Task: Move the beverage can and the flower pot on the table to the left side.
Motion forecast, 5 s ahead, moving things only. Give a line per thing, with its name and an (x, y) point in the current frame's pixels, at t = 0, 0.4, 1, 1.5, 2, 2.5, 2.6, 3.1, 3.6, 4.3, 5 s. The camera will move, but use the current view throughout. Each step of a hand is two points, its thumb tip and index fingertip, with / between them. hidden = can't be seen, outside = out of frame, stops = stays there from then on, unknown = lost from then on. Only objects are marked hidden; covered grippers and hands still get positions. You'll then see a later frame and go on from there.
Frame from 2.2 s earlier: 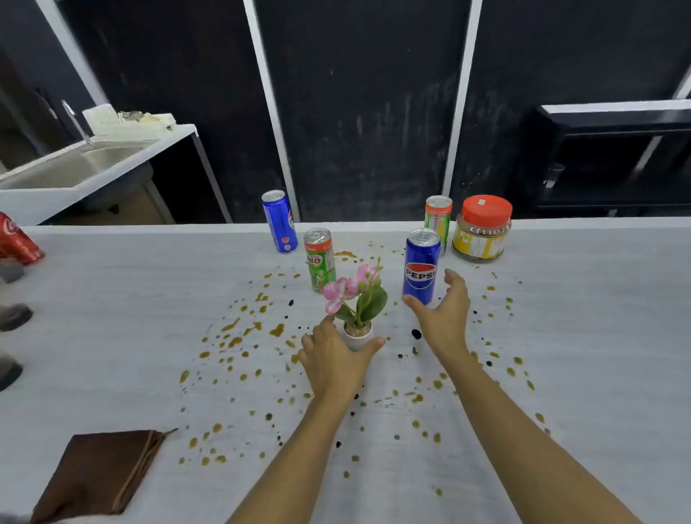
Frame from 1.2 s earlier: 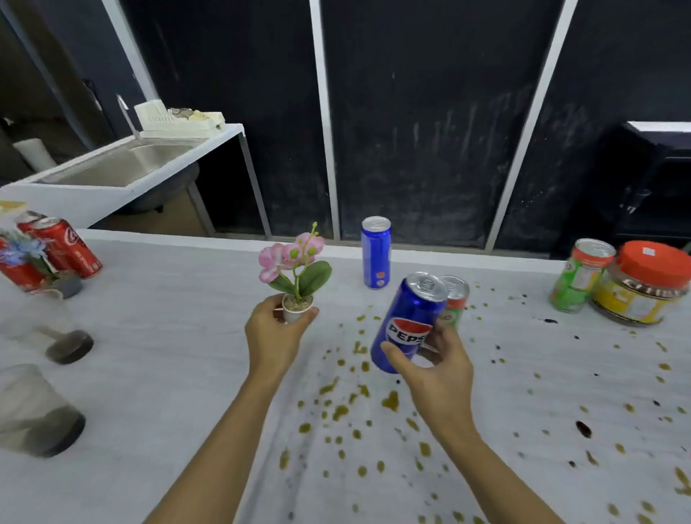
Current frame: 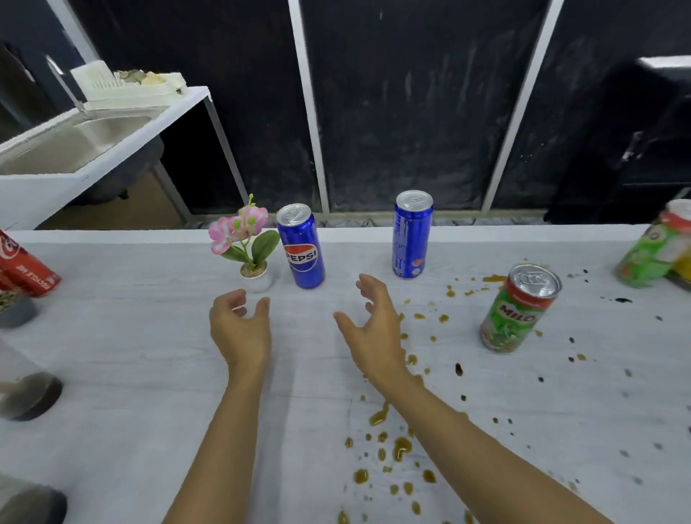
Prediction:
blue Pepsi can: (411, 234) (411, 234) (411, 238) (276, 277) (244, 282) stops
green Milo can: (519, 308) (519, 308) (515, 300) (369, 270) (351, 252) stops
green Milo can: (656, 244) (656, 244) (656, 244) (656, 244) (656, 244) (656, 244) (656, 244) (656, 244) (665, 237) (403, 317) (210, 345)
jar with red lid and yellow label: (685, 270) (685, 270) (685, 270) (685, 270) (685, 270) (685, 270) (685, 270) (685, 270) outside (497, 302) (300, 300)
left hand: (265, 296)/(241, 291) (438, 282)/(389, 252) (434, 267)/(402, 243) (309, 301)/(271, 281) (276, 304)/(238, 287) (381, 332)/(358, 314) (461, 326)/(439, 306) outside/(637, 256) outside/(655, 242) (449, 340)/(398, 317) (250, 361)/(207, 344)
right hand: (336, 311)/(360, 273) (500, 357)/(565, 335) (480, 313)/(520, 290) (343, 288)/(375, 260) (332, 271)/(359, 247) (466, 313)/(483, 294) (531, 324)/(547, 307) outside outside (497, 354)/(538, 278) (270, 347)/(323, 277)

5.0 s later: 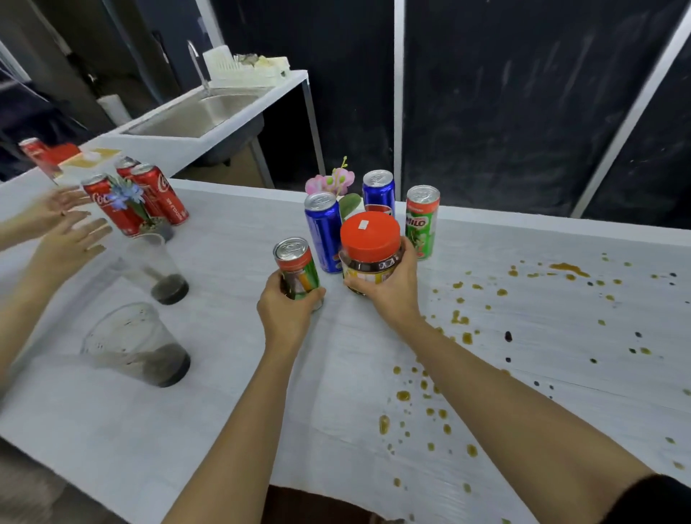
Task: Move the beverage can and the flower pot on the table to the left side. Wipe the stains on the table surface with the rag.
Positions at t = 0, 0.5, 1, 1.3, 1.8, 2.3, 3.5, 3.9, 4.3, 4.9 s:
brown rag: (313, 508) (313, 508) outside outside outside outside (428, 443) (499, 432) (363, 375) (469, 338)
left hand: (325, 289)/(294, 271) (331, 324)/(313, 306) outside outside/(365, 496) (415, 517)/(407, 474) outside/(502, 521) (423, 447)/(435, 418) (511, 428)/(513, 388) (420, 366)/(383, 335) (485, 342)/(451, 312)
right hand: (343, 280)/(394, 233) (396, 320)/(406, 300) (520, 470)/(517, 451) (613, 506)/(615, 483) (629, 419)/(626, 394) (621, 420)/(617, 391) (620, 419)/(612, 372) (620, 418)/(612, 372) (628, 421)/(607, 375) (636, 419)/(609, 371)

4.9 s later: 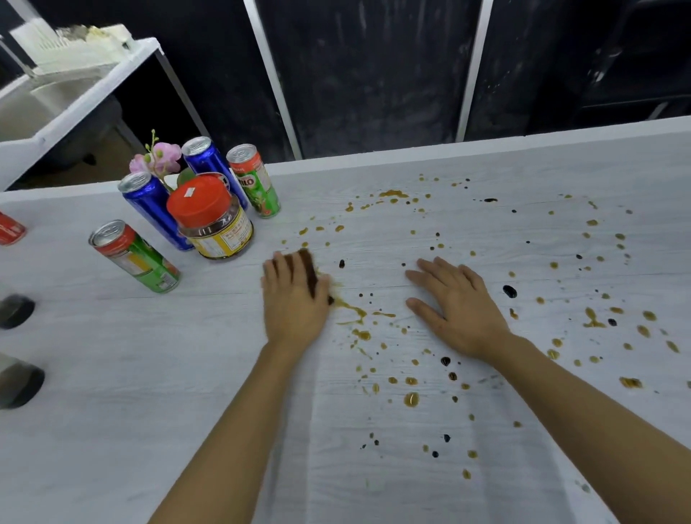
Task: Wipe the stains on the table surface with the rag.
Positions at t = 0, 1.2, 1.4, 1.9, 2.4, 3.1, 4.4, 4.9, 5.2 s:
brown rag: (304, 274) (345, 221) (390, 263) (403, 220) (343, 193) (351, 204) (362, 211) (396, 221) (411, 208)
left hand: (317, 274)/(293, 256) (353, 227)/(343, 207) (380, 266)/(393, 243) (405, 228)/(405, 202) (348, 202)/(340, 183) (370, 216)/(354, 193) (362, 218)/(357, 201) (396, 230)/(388, 208) (414, 212)/(404, 191)
right hand: (415, 299)/(409, 269) (427, 280)/(432, 252) (430, 276)/(437, 248) (478, 242)/(491, 220) (480, 241)/(489, 219) (481, 241)/(490, 220) (507, 246)/(494, 233) stops

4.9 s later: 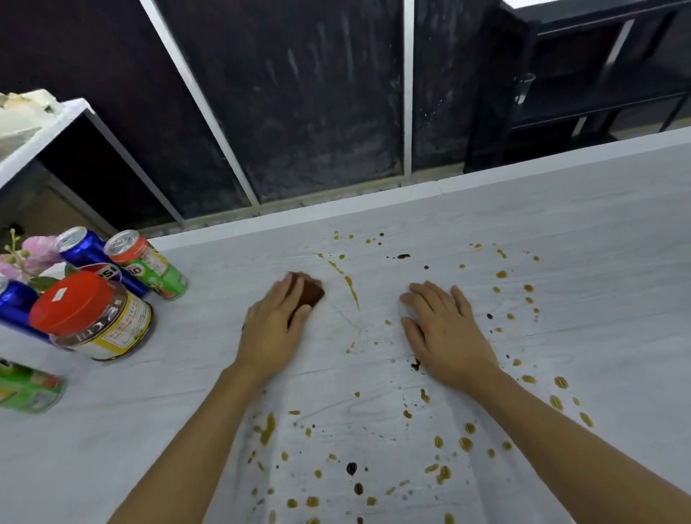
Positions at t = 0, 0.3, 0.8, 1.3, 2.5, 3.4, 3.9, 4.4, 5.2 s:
brown rag: (304, 292) (322, 274) (263, 263) (376, 288) (414, 253) (506, 294) (518, 264) (448, 243) (513, 269)
left hand: (304, 303)/(297, 278) (325, 280)/(314, 256) (284, 262)/(275, 245) (361, 292)/(379, 268) (422, 262)/(430, 236) (501, 273)/(511, 254) (417, 264)/(409, 254) (412, 260)/(407, 247) (398, 295)/(384, 270)
right hand: (410, 316)/(404, 294) (409, 316)/(404, 295) (410, 316)/(405, 295) (430, 299)/(430, 271) (481, 293)/(477, 262) (545, 272)/(537, 246) (515, 254)/(512, 245) (443, 244)/(437, 220) (499, 269)/(497, 242)

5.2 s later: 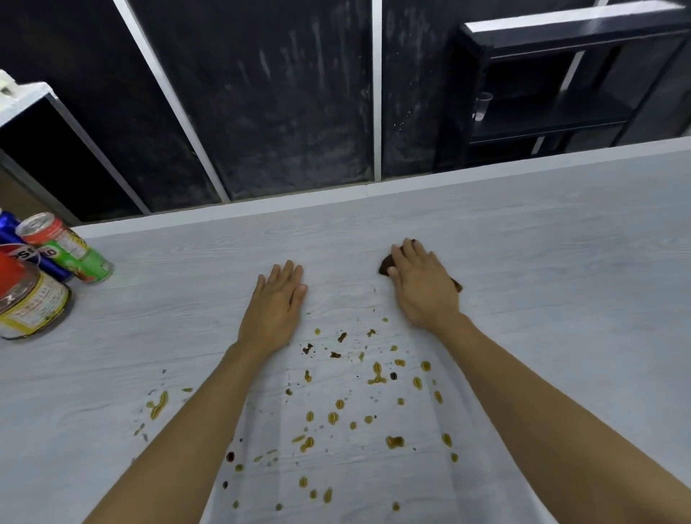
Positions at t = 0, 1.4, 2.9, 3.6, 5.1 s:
brown rag: (408, 267) (413, 407) (324, 490) (308, 480) (385, 327)
left hand: (302, 286)/(297, 263) (231, 475)/(240, 425) (232, 476)/(237, 426) (241, 456)/(243, 413) (174, 402)/(177, 372)
right hand: (394, 266)/(398, 242) (403, 412)/(408, 371) (322, 513)/(343, 457) (333, 516)/(321, 448) (376, 334)/(401, 310)

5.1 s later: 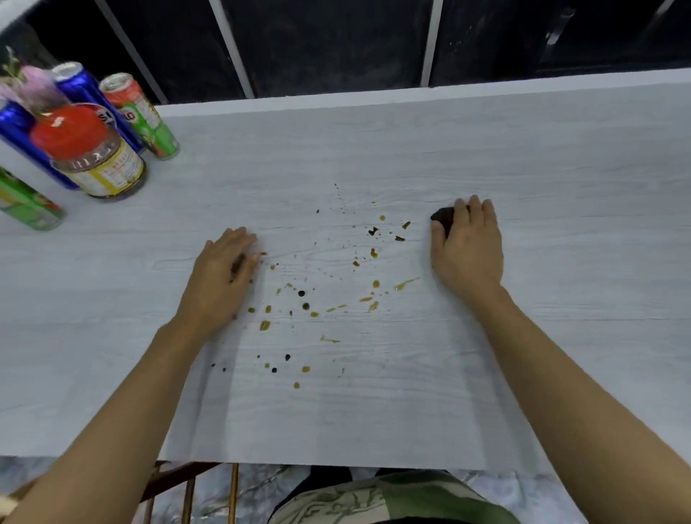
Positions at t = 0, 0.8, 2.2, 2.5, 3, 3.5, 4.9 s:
brown rag: (448, 219) (343, 171) (228, 245) (265, 262) (235, 245) (147, 286) (236, 272)
left hand: (255, 257)/(253, 236) (239, 257)/(235, 233) (209, 246)/(210, 223) (257, 268)/(264, 244) (229, 254)/(226, 223) (143, 290)/(127, 264) (240, 281)/(217, 259)
right hand: (441, 222)/(465, 205) (335, 177)/(354, 155) (242, 243)/(245, 213) (281, 260)/(288, 232) (322, 278)/(333, 249) (357, 301)/(365, 267) (421, 286)/(437, 252)

